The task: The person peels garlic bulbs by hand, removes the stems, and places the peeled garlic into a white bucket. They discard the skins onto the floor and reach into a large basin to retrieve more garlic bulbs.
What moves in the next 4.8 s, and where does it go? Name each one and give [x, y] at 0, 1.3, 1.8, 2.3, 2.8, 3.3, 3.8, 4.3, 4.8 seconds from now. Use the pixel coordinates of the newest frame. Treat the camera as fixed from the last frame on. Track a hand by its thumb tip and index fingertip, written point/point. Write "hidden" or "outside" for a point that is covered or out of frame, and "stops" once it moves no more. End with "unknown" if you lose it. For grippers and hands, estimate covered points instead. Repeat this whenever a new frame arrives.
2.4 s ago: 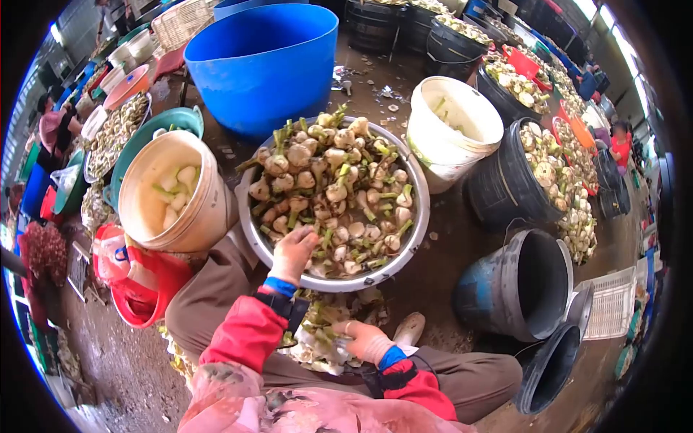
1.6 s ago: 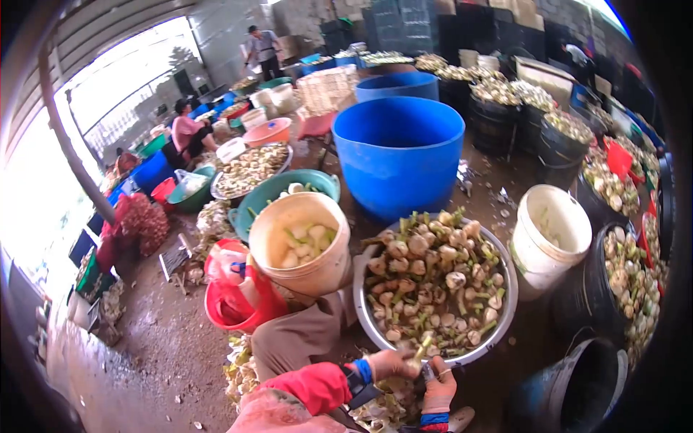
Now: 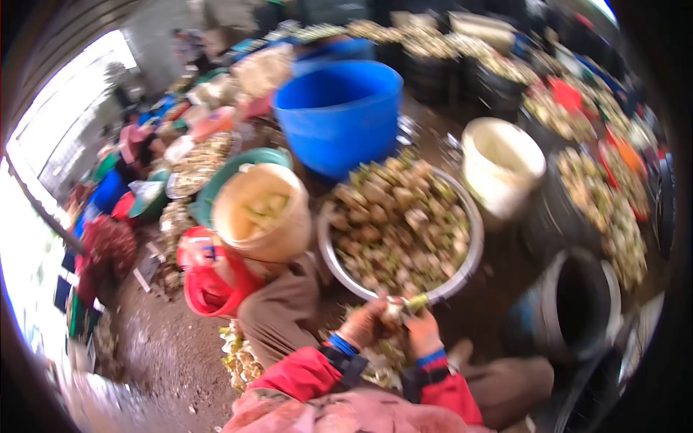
small peeling knife: hidden [409, 310] [407, 323] [402, 323] [473, 309] [429, 322] [394, 330] [420, 302] [411, 315]
garlic bulb with green stem: [396, 309] [386, 307] [386, 313] [383, 328] [371, 300] [268, 210] hidden hidden hidden
large garlic bulb with stem: hidden hidden hidden hidden hidden hidden [419, 216] [407, 272] [398, 310]
left hand: [382, 299]/[397, 303] [377, 292]/[393, 309] [394, 321]/[392, 304] [384, 335]/[394, 310] [360, 298]/[368, 291] [254, 228]/[274, 219] [429, 220]/[413, 211] [407, 270]/[409, 265] [410, 328]/[396, 298]
right hand: [402, 316]/[403, 299] [407, 319]/[408, 298] [404, 323]/[403, 307] [398, 324]/[401, 305] [477, 302]/[484, 289] [393, 342]/[385, 333] [398, 332]/[393, 318] [421, 308]/[424, 293] [408, 314]/[409, 301]

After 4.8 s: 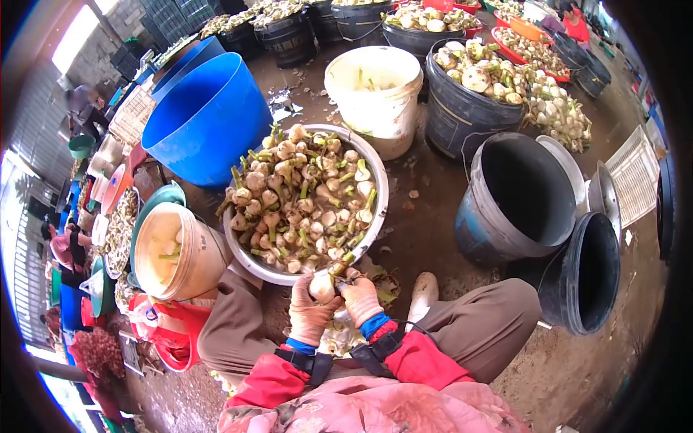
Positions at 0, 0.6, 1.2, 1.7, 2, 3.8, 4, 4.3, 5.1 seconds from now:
small peeling knife: [342, 281] [343, 282] [341, 277] [343, 276] [333, 292] [385, 258] [360, 272] [347, 281] [337, 296]
large garlic bulb with stem: [323, 285] [313, 289] [319, 286] [315, 283] [314, 297] [380, 255] [355, 263] [310, 260] hidden
left hand: [341, 298]/[310, 275] [289, 282]/[313, 278] [317, 295]/[322, 286] [293, 280]/[308, 277] [303, 289]/[313, 269] [313, 342]/[310, 333] [328, 283]/[321, 259] [311, 280]/[314, 276] [315, 242]/[311, 237]
right hand: [338, 282]/[333, 269] [336, 281]/[329, 262] [339, 280]/[336, 270] [338, 274]/[334, 262] [329, 295]/[318, 283] [379, 257]/[388, 236] [353, 273]/[360, 245] [344, 279]/[340, 266] [340, 298]/[331, 286]

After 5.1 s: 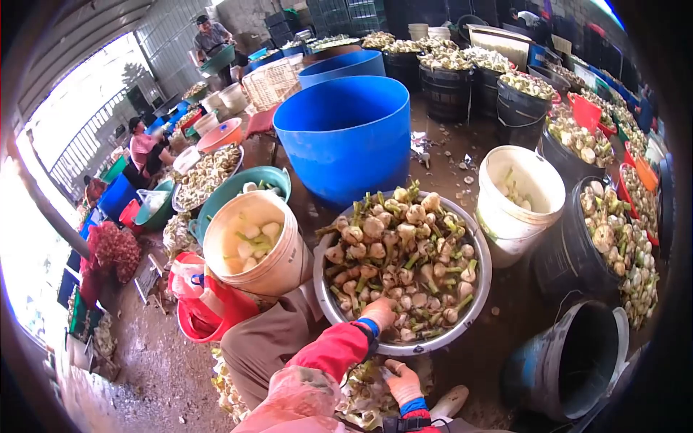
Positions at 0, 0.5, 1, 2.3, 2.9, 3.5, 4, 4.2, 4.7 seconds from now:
small peeling knife: [387, 373] [404, 362] hidden [404, 373] [415, 372] [415, 370] [379, 383] [380, 379] [382, 369]
small garlic bulb with stem: hidden [390, 361] [395, 370] [393, 370] [391, 364] [371, 385] [355, 370] [353, 371] [368, 373]
left hand: [397, 315]/[394, 308] [401, 377]/[397, 347] [393, 383]/[396, 362] [388, 367]/[403, 361] [376, 352]/[389, 359] [366, 384]/[384, 370] [352, 354]/[362, 356] [347, 355]/[356, 345] [369, 374]/[368, 365]
right hand: [389, 377]/[387, 362] [397, 365]/[399, 352] [398, 371]/[403, 356] [400, 372]/[400, 359] [415, 368]/[413, 360] [413, 368]/[416, 358] [381, 380]/[381, 370] [382, 387]/[383, 373] [379, 377]/[385, 356]

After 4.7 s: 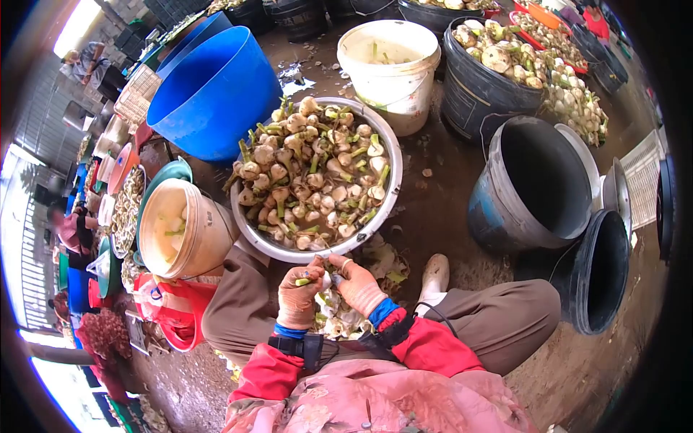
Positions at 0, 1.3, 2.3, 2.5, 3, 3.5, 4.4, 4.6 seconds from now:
small peeling knife: [334, 273] [350, 276] [340, 269] hidden hidden hidden hidden hidden
garlic bulb with long green stem: hidden hidden [332, 274] [338, 277] [334, 278] [331, 264] [310, 275] [287, 249]
left hand: [321, 282]/[312, 274] [380, 180]/[378, 179] [341, 278]/[331, 255] [343, 281]/[331, 258] [345, 282]/[330, 262] [341, 283]/[327, 256] [292, 259]/[308, 256] [275, 253]/[292, 246]
right hand: [335, 281]/[329, 258] [356, 283]/[348, 272] [335, 269]/[332, 250] [349, 274]/[342, 255] [340, 272]/[335, 255] [338, 267]/[337, 255] [327, 294]/[315, 287] [340, 311]/[329, 302]

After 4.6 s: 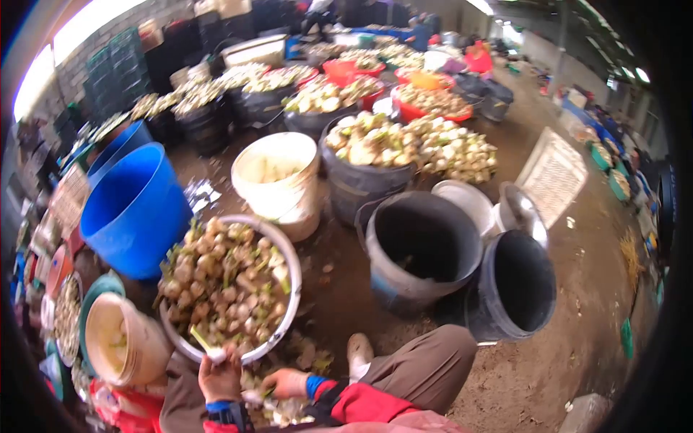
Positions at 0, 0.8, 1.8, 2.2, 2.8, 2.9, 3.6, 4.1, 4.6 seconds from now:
garlic bulb with long green stem: [214, 353] [248, 377] [251, 382] [248, 382] [253, 380] [250, 376] [254, 375] [263, 383] [359, 250]
left hand: [205, 357]/[218, 350] [243, 381]/[242, 367] [247, 385]/[247, 374] [243, 388]/[248, 372] [243, 381]/[244, 360] [238, 377]/[242, 359] [243, 377]/[244, 354] [252, 379]/[250, 356] [310, 268]/[315, 254]
right hand: [274, 397]/[263, 393] [265, 377]/[250, 360] [269, 382]/[252, 363] [285, 370]/[273, 357] [282, 373]/[270, 362] [286, 372]/[275, 359] [282, 366]/[269, 352] [280, 366]/[265, 355] [273, 381]/[268, 376]

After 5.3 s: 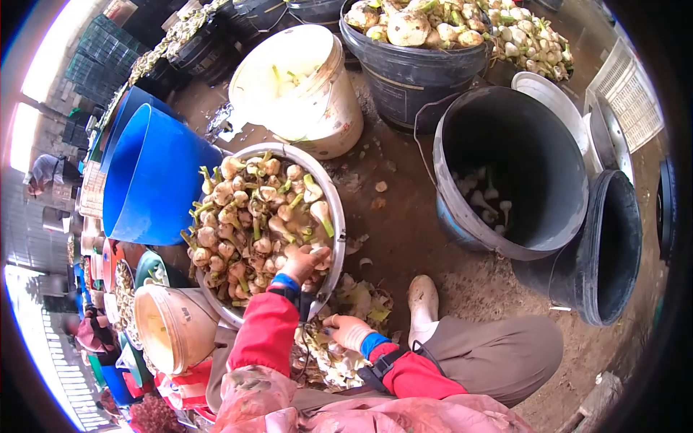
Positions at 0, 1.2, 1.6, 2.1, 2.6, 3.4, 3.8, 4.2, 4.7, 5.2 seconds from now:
small peeling knife: [329, 330] [313, 341] [310, 342] [315, 339] [313, 332] [308, 340] [322, 325] [306, 348] [328, 320] [330, 357]
garlic bulb with pale stem: [319, 257] [298, 354] [293, 353] [293, 351] [302, 347] [287, 345] [302, 372] [298, 365] [268, 349] [180, 347]
left hand: [325, 252]/[321, 254] [302, 364]/[279, 338] [288, 367]/[286, 341] [290, 365]/[288, 339] [319, 358]/[281, 330] [277, 354]/[278, 336] [289, 394]/[304, 365] [293, 381]/[294, 340] [259, 359]/[257, 345] [176, 365]/[180, 354]
right hand: [335, 337]/[325, 325] [305, 339]/[301, 319] [302, 342]/[302, 320] [305, 344]/[300, 320] [306, 333]/[302, 321] [307, 341]/[298, 327] [322, 329]/[315, 315] [304, 350]/[294, 329] [322, 320]/[317, 303] [333, 361]/[331, 352]

